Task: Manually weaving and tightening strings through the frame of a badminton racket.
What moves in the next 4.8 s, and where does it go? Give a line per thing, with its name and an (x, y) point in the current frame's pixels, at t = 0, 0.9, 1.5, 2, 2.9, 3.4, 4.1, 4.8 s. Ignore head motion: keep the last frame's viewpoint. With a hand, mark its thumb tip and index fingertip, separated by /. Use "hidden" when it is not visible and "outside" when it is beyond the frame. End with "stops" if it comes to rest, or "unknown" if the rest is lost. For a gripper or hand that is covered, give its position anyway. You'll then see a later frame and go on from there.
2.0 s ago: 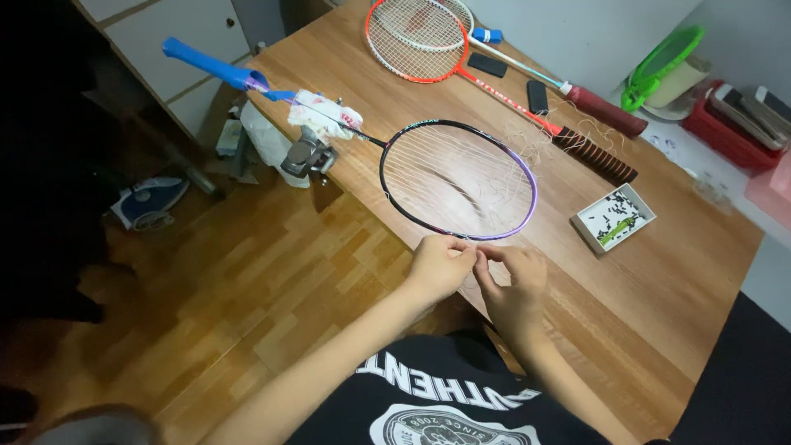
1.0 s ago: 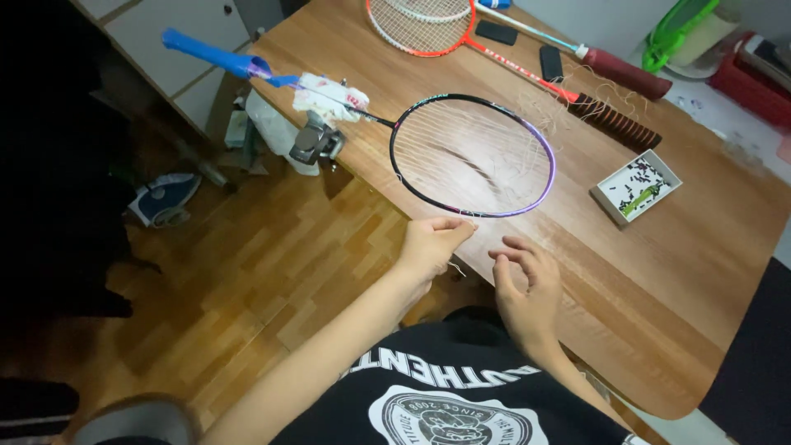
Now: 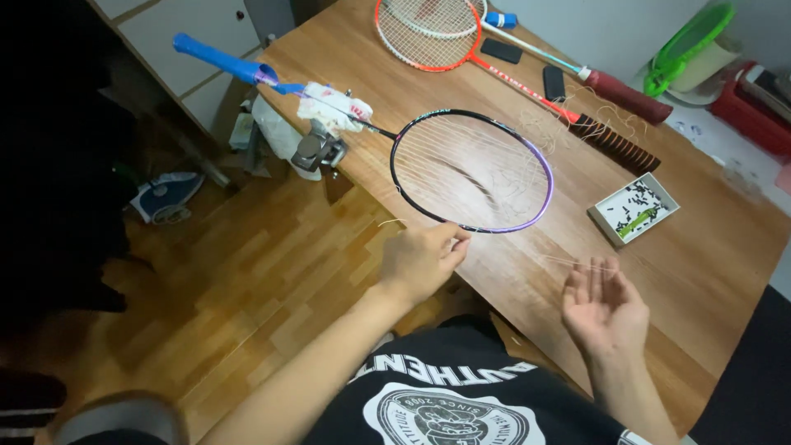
white racket string: (519, 252) (497, 247) (516, 249) (518, 242) (514, 236) (507, 236) (499, 232) (489, 247)
left hand: (467, 244)/(464, 239) (497, 252)/(500, 244) (514, 253)/(507, 250) (514, 247)/(512, 245) (512, 240)/(509, 241) (500, 237)/(501, 238) (496, 234)/(497, 235) (486, 242)/(481, 239)
right hand: (609, 270)/(606, 254) (554, 267)/(553, 241) (520, 259)/(525, 251) (518, 249)/(529, 243) (517, 240)/(525, 235) (514, 240)/(511, 241) (507, 237)/(507, 225) (499, 247)/(489, 249)

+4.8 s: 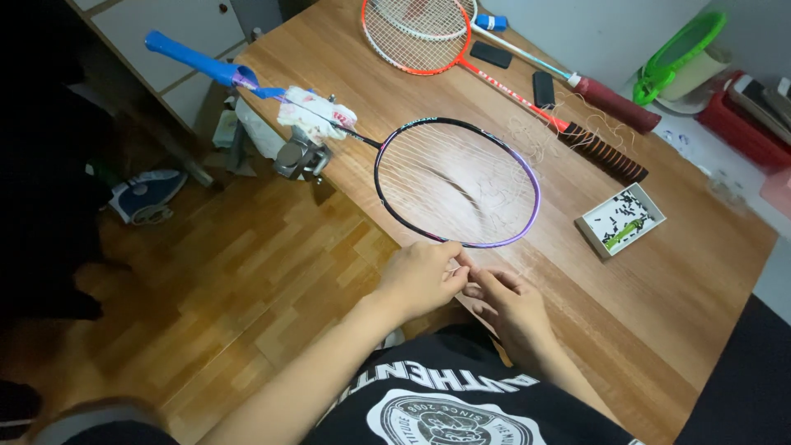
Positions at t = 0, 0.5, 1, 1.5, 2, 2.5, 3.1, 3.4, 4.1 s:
white racket string: (471, 271) (466, 273) (458, 280) (463, 268) (466, 263) (472, 262) (465, 274) (452, 290) (429, 310)
left hand: (467, 269)/(463, 265) (459, 275)/(458, 268) (449, 258)/(442, 255) (457, 267)/(453, 262) (460, 263)/(456, 260) (464, 260)/(462, 262) (434, 263)/(431, 263) (408, 273)/(403, 274) (389, 296)/(389, 294)
right hand: (482, 270)/(472, 271) (472, 270)/(467, 273) (476, 268)/(478, 274) (471, 268)/(480, 265) (477, 262)/(480, 263) (481, 260)/(485, 249) (491, 265)/(483, 262) (481, 292)/(472, 283) (462, 318)/(458, 315)

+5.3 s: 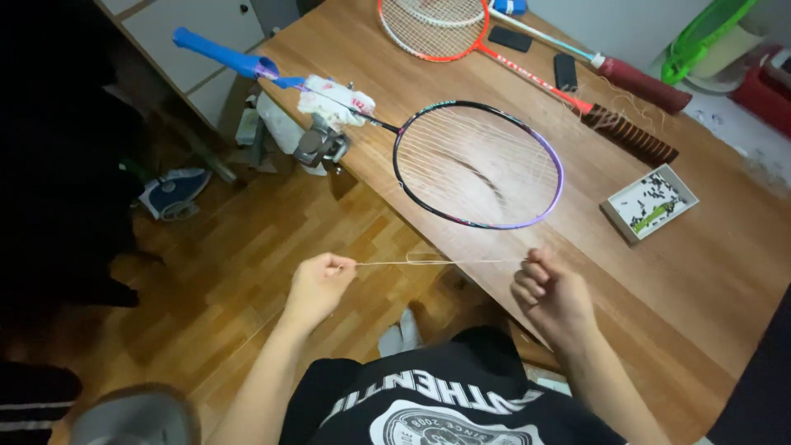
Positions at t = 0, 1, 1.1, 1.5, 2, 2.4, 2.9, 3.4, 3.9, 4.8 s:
white racket string: (433, 261) (435, 322) (440, 323) (391, 216) (356, 221) (540, 221) (524, 217) (520, 241) (603, 235) (510, 228)
left hand: (354, 268)/(354, 267) (431, 328)/(432, 336) (436, 323)/(438, 326) (294, 150)/(291, 152) (214, 184)/(209, 187) (378, 201)/(375, 205) (370, 214)/(375, 208) (384, 280)/(389, 267) (577, 266)/(581, 276) (521, 121)/(543, 112)
right hand: (542, 247)/(540, 255) (433, 330)/(425, 337) (435, 339)/(430, 336) (482, 289)/(486, 308) (529, 269)/(529, 270) (731, 180)/(699, 200) (710, 216)/(730, 203) (673, 185)/(673, 166) (642, 174)/(644, 151) (523, 242)/(502, 232)

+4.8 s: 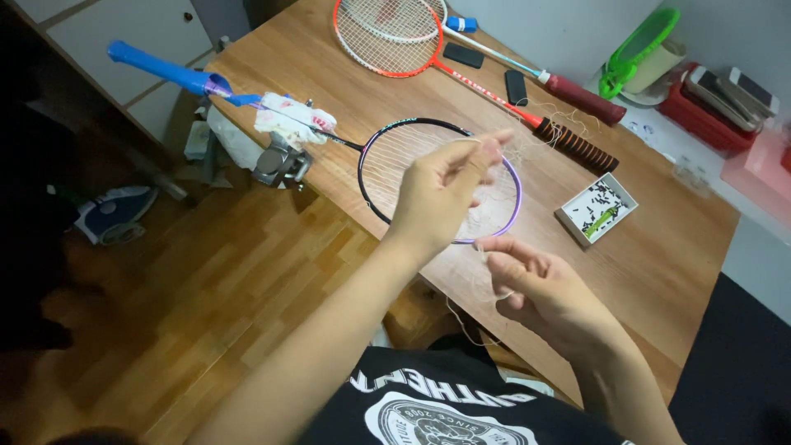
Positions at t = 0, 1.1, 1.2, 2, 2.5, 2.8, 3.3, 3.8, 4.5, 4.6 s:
white racket string: (484, 247) (540, 211) (547, 199) (523, 237) (515, 261) (507, 264) (510, 278) (533, 284) (541, 258) (546, 253)
left hand: (490, 148)/(508, 137) (543, 224)/(535, 222) (541, 210)/(543, 212) (515, 227)/(516, 238) (492, 243)/(494, 248) (493, 252)/(493, 258) (491, 268)/(483, 252) (511, 279)/(511, 267) (532, 247)/(535, 228) (532, 239)/(538, 222)
right hand: (497, 259)/(476, 250) (540, 231)/(547, 227) (547, 226)/(554, 217) (522, 246)/(532, 233) (496, 268)/(509, 251) (484, 259)/(500, 248) (485, 265)/(500, 260) (501, 286)/(513, 273) (536, 258)/(532, 246) (538, 258)/(535, 241)

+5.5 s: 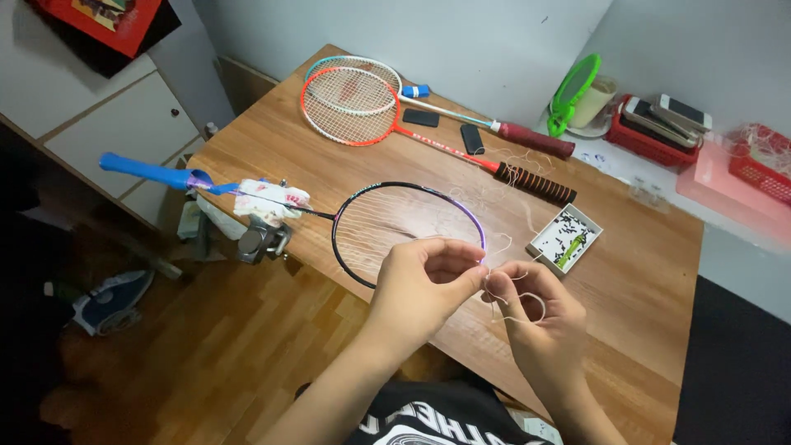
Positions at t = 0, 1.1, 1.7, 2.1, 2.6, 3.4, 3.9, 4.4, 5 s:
white racket string: (498, 274) (509, 265) (467, 281) (470, 279) (485, 298) (487, 298) (485, 296) (455, 298) (434, 276)
left hand: (482, 272)/(480, 257) (484, 261)/(486, 248) (427, 241)/(439, 228) (431, 259)/(447, 248) (456, 272)/(480, 266) (475, 263)/(486, 247) (498, 294)/(496, 250) (419, 214)/(491, 254) (407, 212)/(469, 220)
right hand: (495, 282)/(495, 274) (534, 276)/(517, 270) (530, 284)/(526, 286) (568, 282)/(551, 270) (582, 267)/(564, 249) (546, 271)/(535, 262) (565, 271)/(569, 256) (536, 294)/(531, 278) (473, 311)/(483, 318)

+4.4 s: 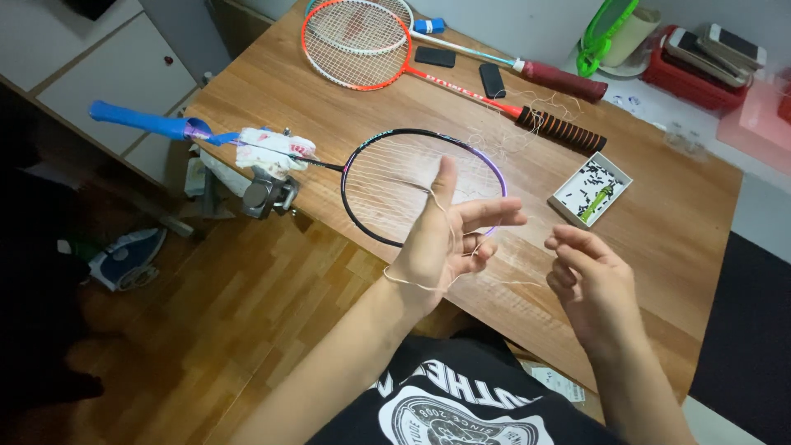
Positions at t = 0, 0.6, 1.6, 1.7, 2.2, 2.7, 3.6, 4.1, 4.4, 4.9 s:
white racket string: (476, 253) (454, 231) (491, 223) (517, 212) (531, 232) (518, 219) (522, 211) (528, 213) (530, 211) (508, 218)
left hand: (439, 162)/(518, 207) (425, 160)/(494, 169) (476, 191)/(466, 148) (499, 211)/(483, 158) (527, 213)/(525, 188) (516, 207)/(525, 190) (517, 203)/(513, 179) (532, 205)/(524, 171) (529, 203)/(518, 171) (509, 181)/(468, 191)
right hand: (562, 249)/(558, 232) (498, 268)/(508, 276) (574, 226)/(556, 230) (574, 232)/(554, 228) (550, 259)/(528, 262) (640, 249)/(621, 229) (534, 221)/(535, 215) (555, 224)/(538, 229) (556, 222)/(539, 226) (556, 236)/(543, 243)

